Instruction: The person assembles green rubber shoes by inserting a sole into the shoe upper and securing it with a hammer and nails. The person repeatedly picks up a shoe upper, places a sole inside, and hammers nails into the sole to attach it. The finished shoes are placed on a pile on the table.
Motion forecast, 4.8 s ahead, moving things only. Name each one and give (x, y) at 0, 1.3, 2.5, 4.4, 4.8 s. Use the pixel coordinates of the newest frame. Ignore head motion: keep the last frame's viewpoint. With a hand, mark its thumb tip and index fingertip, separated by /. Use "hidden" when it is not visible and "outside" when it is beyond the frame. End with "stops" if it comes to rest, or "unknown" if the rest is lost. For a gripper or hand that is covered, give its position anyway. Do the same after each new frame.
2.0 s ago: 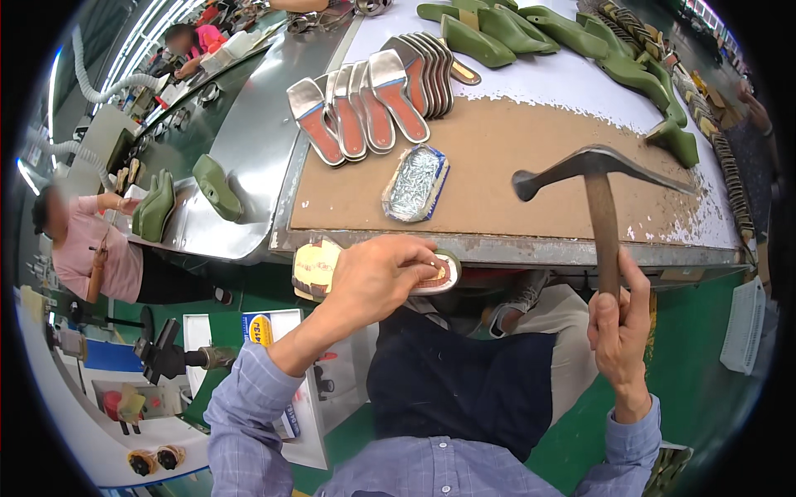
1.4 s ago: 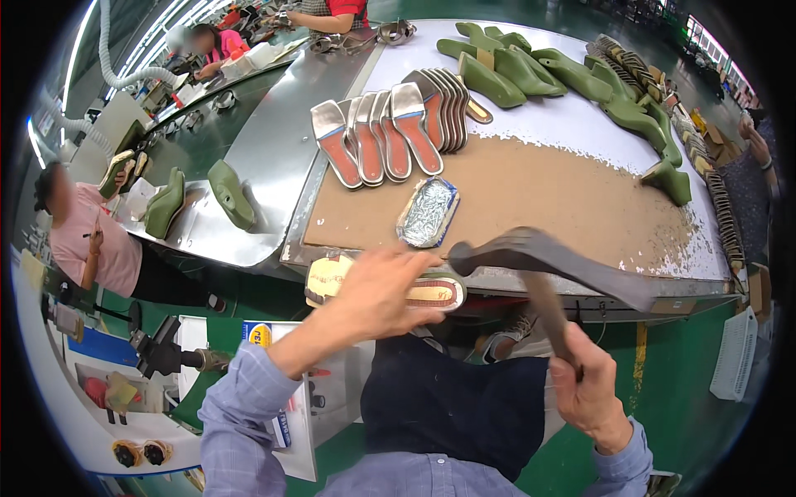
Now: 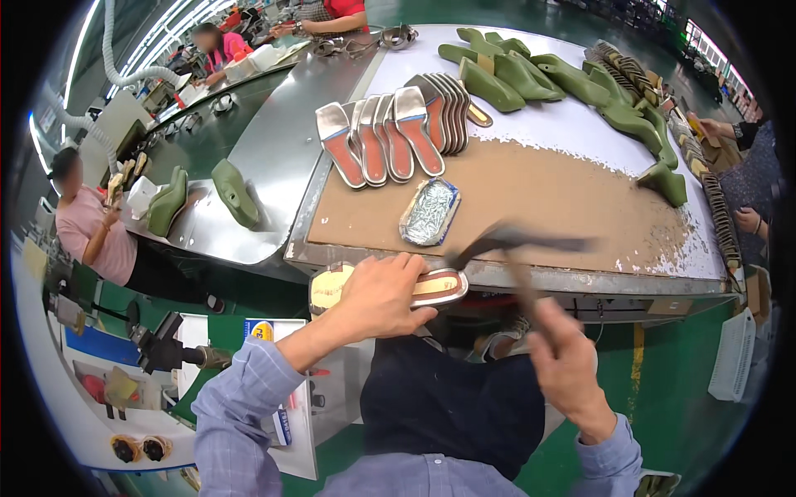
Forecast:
wooden-handled hammer: (522, 283) (559, 233) (565, 242) stops
green shoe last: (404, 303) (204, 187) (202, 198) stops
green shoe last: (663, 184) (663, 184) (663, 184) (398, 259) (379, 303)
silver-edged insole: (340, 147) (340, 147) (344, 136) (394, 219) (371, 277)
left hand: (428, 313)/(423, 270) (213, 205)/(197, 213) (366, 155)/(360, 137) (315, 198)/(326, 175) (302, 278)/(303, 257)
right hand: (531, 338)/(539, 300) (581, 272)/(578, 247) (595, 227)/(597, 225) (444, 279)/(452, 219) (433, 305)/(415, 254)

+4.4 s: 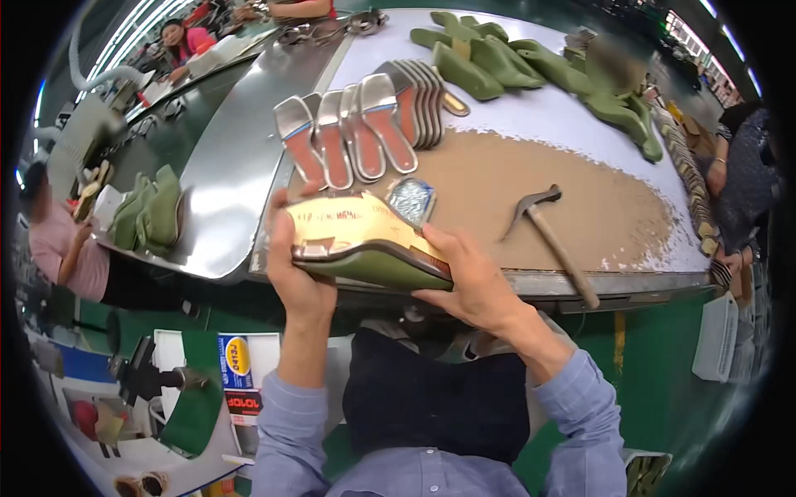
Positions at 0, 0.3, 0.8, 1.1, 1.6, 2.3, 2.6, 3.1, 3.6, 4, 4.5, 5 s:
wooden-handled hammer: (552, 242) (552, 242) (552, 242) (552, 242) (552, 242) (535, 218) (575, 222) (548, 266) (543, 268) (526, 286) (537, 238) (557, 258)
green shoe last: (371, 268) (356, 313) (359, 316) (377, 315) (389, 317) (384, 315) (386, 315) (382, 315) (384, 312) (383, 312) (370, 313) (379, 312)
silver-edged insole: (363, 229) (342, 295) (329, 307) (320, 289) (301, 282) (351, 294) (352, 294) (355, 294) (356, 291) (354, 293) (359, 289) (364, 284)
left hand: (273, 212)/(285, 182) (270, 296)/(270, 271) (273, 303)/(270, 283) (386, 221)/(392, 206) (386, 196)/(393, 186) (396, 278)/(398, 268) (406, 285)/(403, 280) (416, 292)/(414, 284) (400, 311)/(394, 264) (401, 318)/(389, 273) (402, 316)/(384, 276) (407, 314)/(387, 271)
right hand: (422, 286)/(427, 224) (413, 314)/(389, 264) (405, 323)/(385, 275) (399, 311)/(381, 268) (386, 306)/(377, 268) (521, 271)/(522, 231) (581, 262)/(581, 232) (555, 336)/(565, 292) (556, 344)/(564, 296) (540, 350)/(551, 309) (566, 322)/(580, 265) (532, 342)/(544, 298)

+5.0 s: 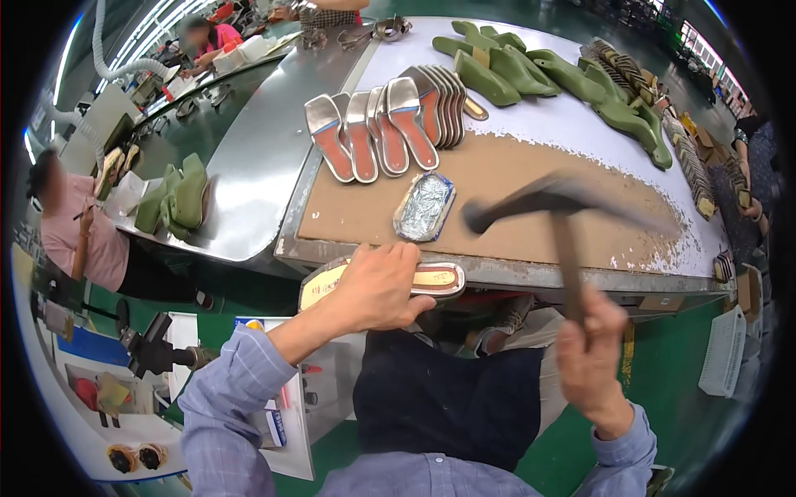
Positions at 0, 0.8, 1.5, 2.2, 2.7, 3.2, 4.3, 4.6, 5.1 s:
wooden-handled hammer: (567, 255) (573, 239) stops
green shoe last: (398, 298) (222, 187) (230, 187) stops
silver-edged insole: (382, 280) (239, 209) hidden hidden hidden hidden hidden hidden hidden
green shoe last: (485, 80) (485, 80) (485, 80) (482, 81) (539, 117) (426, 130) (380, 314) stops
silver-edged insole: hidden hidden hidden (298, 175) (306, 186) (391, 182) (375, 293) stops
silver-edged insole: hidden hidden (467, 108) (482, 125) stops
left hand: (425, 303)/(409, 261) (229, 216)/(212, 217) (444, 151)/(441, 125) (303, 178)/(317, 178) (306, 189)/(310, 185) (341, 178)/(373, 169) (418, 218)/(420, 209) (427, 216)/(424, 211) (405, 235)/(413, 225)
right hand: (542, 328)/(554, 284) (504, 185)/(505, 184) (479, 118)/(478, 126) (494, 92)/(519, 87) (549, 149)/(572, 115) (454, 182)/(466, 161) (430, 311)/(411, 281) (426, 311)/(407, 281) (420, 313)/(405, 283)

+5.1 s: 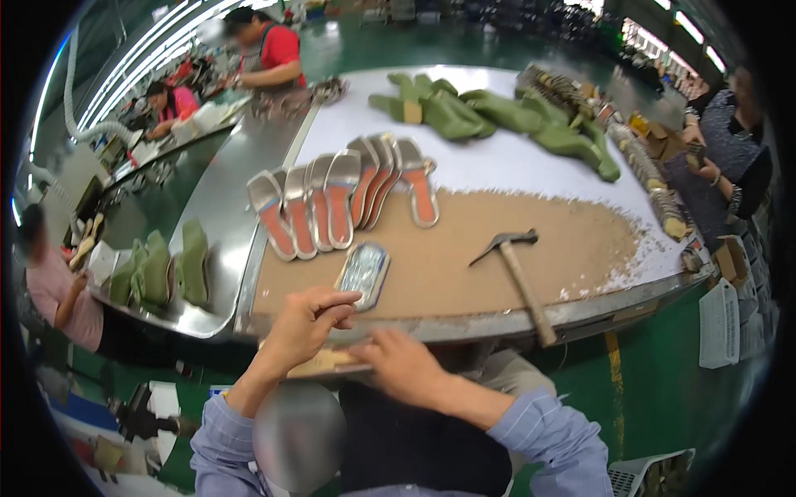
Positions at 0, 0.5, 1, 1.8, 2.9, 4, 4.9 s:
wooden-handled hammer: (521, 283) (531, 266) (502, 311) (476, 351) (439, 356) (524, 266) (527, 278)
green shoe last: (342, 374) (351, 370) (348, 370) (355, 369) (348, 367) (199, 257) (192, 259)
left hand: (348, 306)/(355, 295) (373, 343)/(375, 339) (380, 348)/(378, 339) (361, 376)/(361, 338) (369, 372)/(363, 337) (203, 271)/(183, 286) (262, 242)/(265, 250)
right hand: (375, 373)/(355, 348) (550, 309)/(543, 283) (523, 373)/(524, 336) (493, 403)/(499, 370) (469, 393)/(460, 369) (541, 297)/(535, 278) (509, 209)/(515, 193)

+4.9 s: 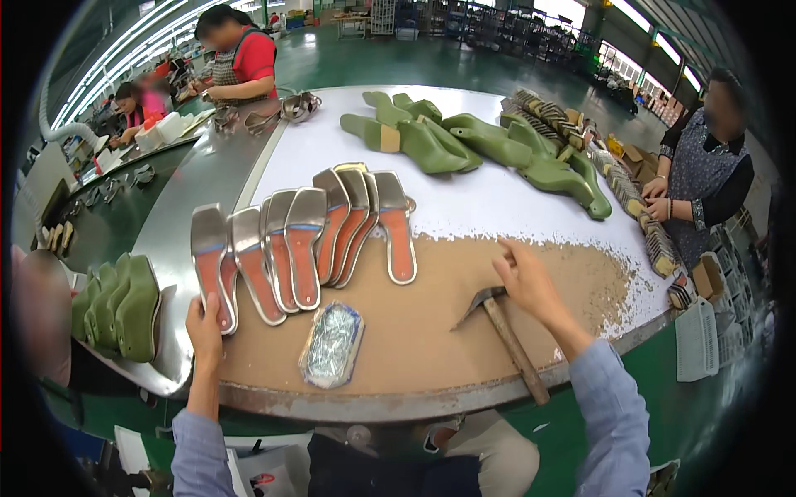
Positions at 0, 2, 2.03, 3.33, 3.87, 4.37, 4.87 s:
green shoe last: hidden (567, 243) (575, 250) (318, 479) (296, 457) (285, 455) (309, 441)
silver-edged insole: (211, 267) (292, 278) (268, 264) (297, 416) (281, 429) (277, 433) (297, 417)
left hand: (212, 294)/(216, 302) (262, 324)/(255, 308) (256, 322)/(250, 306) (267, 463)/(319, 447) (210, 431)/(208, 397) (208, 412)/(216, 399) (304, 364)/(314, 347)
right hand: (497, 262)/(503, 242) (608, 258)/(604, 258) (612, 267)/(610, 265) outside/(366, 484) (357, 458)/(348, 432) (352, 455)/(331, 437) (362, 442)/(350, 420)

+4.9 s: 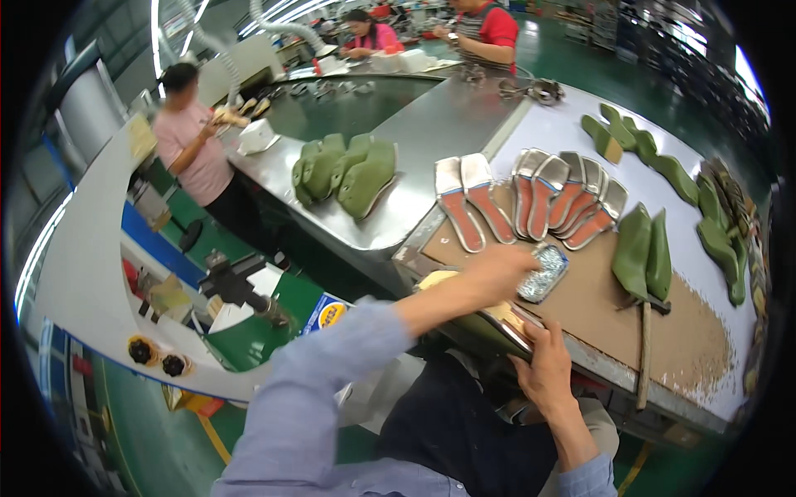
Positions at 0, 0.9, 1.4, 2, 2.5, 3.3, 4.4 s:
wooden-handled hammer: (645, 345) (645, 345) (646, 326) (640, 356) (630, 357) (605, 382) (729, 404)
green shoe last: (479, 333) (480, 329) (500, 339) (506, 342) (501, 338) (500, 339) (489, 339)
left hand: (513, 273)/(527, 265) (556, 262)/(557, 259) (528, 326)/(534, 319) (526, 328)/(528, 324) (528, 333)/(531, 325) (510, 348)/(522, 312) (513, 352)/(521, 315)
right hand: (514, 357)/(530, 326) (510, 359)/(526, 324) (625, 362)/(645, 334) (623, 404)/(643, 374) (608, 418)/(635, 379) (585, 432)/(617, 399) (628, 459)/(684, 424)

